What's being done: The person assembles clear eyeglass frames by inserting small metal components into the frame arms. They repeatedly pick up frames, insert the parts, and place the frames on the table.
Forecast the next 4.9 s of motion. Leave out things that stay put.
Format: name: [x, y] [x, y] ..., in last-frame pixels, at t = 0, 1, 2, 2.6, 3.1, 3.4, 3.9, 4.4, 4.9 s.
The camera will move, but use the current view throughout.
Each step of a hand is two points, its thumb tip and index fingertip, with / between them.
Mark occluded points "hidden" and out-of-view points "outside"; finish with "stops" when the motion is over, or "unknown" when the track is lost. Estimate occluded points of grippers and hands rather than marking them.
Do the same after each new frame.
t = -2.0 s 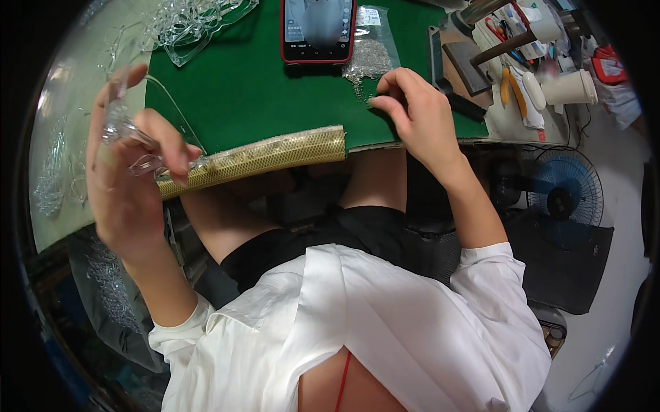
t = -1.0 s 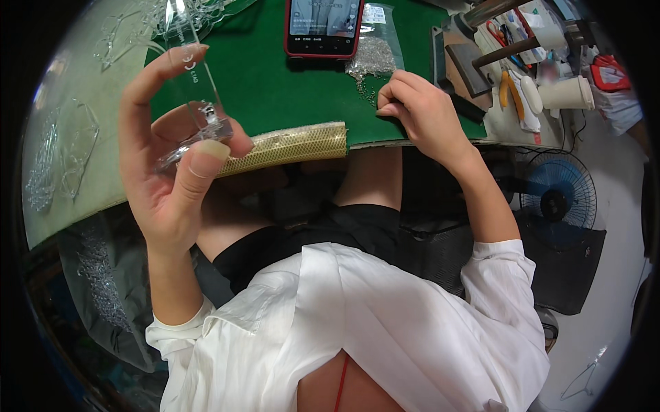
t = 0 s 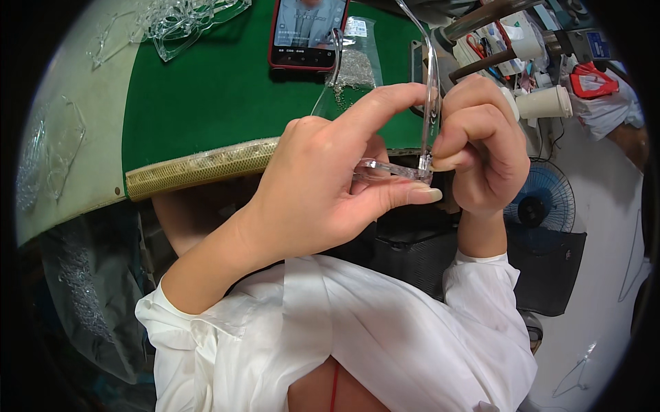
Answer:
clear eyeglass frame: [404, 160] [406, 158] [408, 156] [409, 155] [410, 150] [409, 149] [402, 147] [288, 83] [295, 89]
left hand: [406, 192]/[411, 96] [405, 190]/[409, 99] [418, 192]/[417, 93] [415, 190]/[416, 93] [425, 187]/[416, 90] [413, 182]/[412, 77] [408, 182]/[405, 76] [329, 113]/outside [349, 115]/outside
right hand: [425, 154]/[439, 137] [423, 154]/[436, 131] [428, 152]/[440, 128] [427, 150]/[443, 129] [437, 157]/[442, 124] [435, 148]/[441, 123] [437, 138]/[438, 118] [375, 95]/[378, 91] [376, 89]/[374, 90]

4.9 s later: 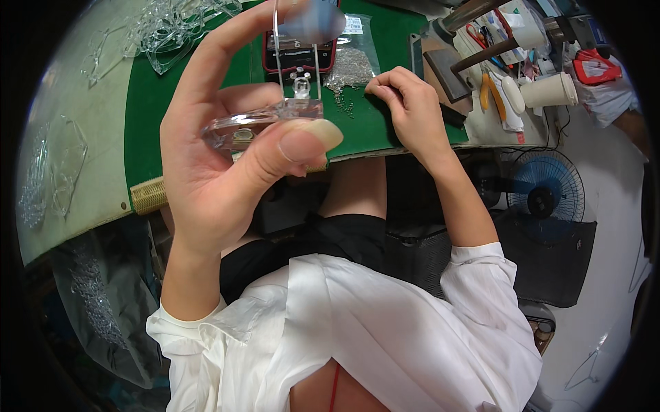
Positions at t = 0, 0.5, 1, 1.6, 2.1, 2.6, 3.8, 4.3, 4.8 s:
clear eyeglass frame: [280, 105] [349, 140] [403, 158] [410, 136] [493, 56] [504, 44] [136, 221] [143, 180] [159, 154]
left hand: [334, 134]/[269, 6] [369, 175]/[347, 51] [415, 197]/[410, 94] [419, 165]/[411, 62] [483, 89]/[487, 78] [502, 61]/[503, 56] [49, 171]/[66, 123] [142, 164]/[133, 66] [112, 165]/[166, 63]
right hand: [376, 87]/[374, 88] [374, 89]/[380, 86] [428, 156]/[435, 132] [447, 120]/[439, 100] [526, 67]/[513, 52] [570, 56]/[566, 45] [366, 121]/[368, 115] [359, 117]/[363, 111] [356, 114]/[365, 114]

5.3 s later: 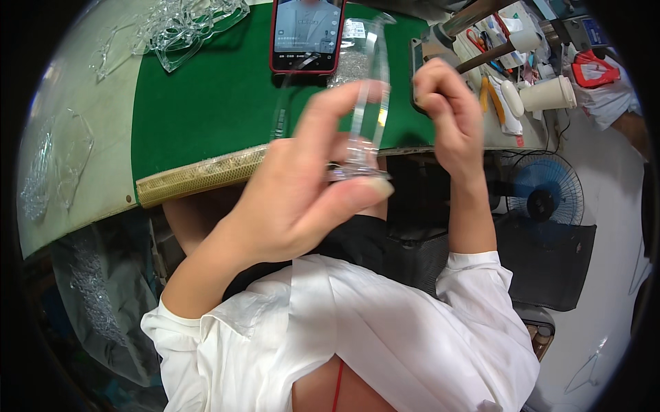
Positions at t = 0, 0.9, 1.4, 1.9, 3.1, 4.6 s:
clear eyeglass frame: [353, 154] [409, 157] [414, 158] [419, 156] [489, 74] [116, 220]
left hand: [372, 185]/[364, 91] [430, 185]/[410, 85] [434, 187]/[414, 91] [451, 187]/[416, 93] [473, 94]/[460, 85] [89, 234]/[105, 216]
right hand: [418, 93]/[419, 97] [417, 153]/[430, 127] [419, 154]/[436, 127] [428, 144]/[441, 124] [528, 72]/[502, 63] [486, 117]/[499, 104]

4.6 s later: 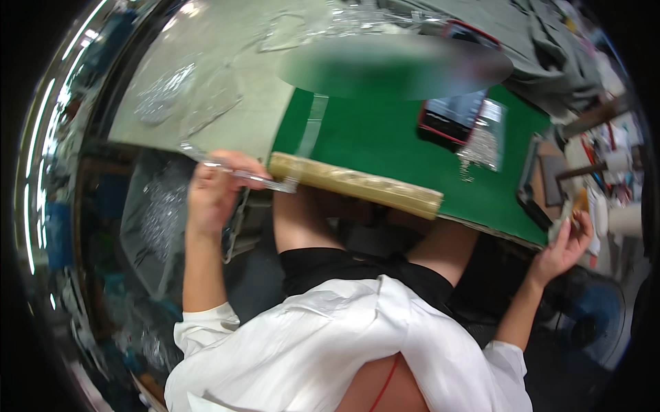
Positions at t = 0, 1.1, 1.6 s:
clear eyeglass frame: [245, 173] [217, 114] hidden
clear eyeglass frame: hidden [262, 86] [288, 176]
left hand: [221, 170]/[241, 166] [242, 28]/[270, 14] [254, 193]/[314, 91]
right hand: [568, 222]/[582, 213] [425, 213]/[423, 172] [430, 203]/[428, 163]

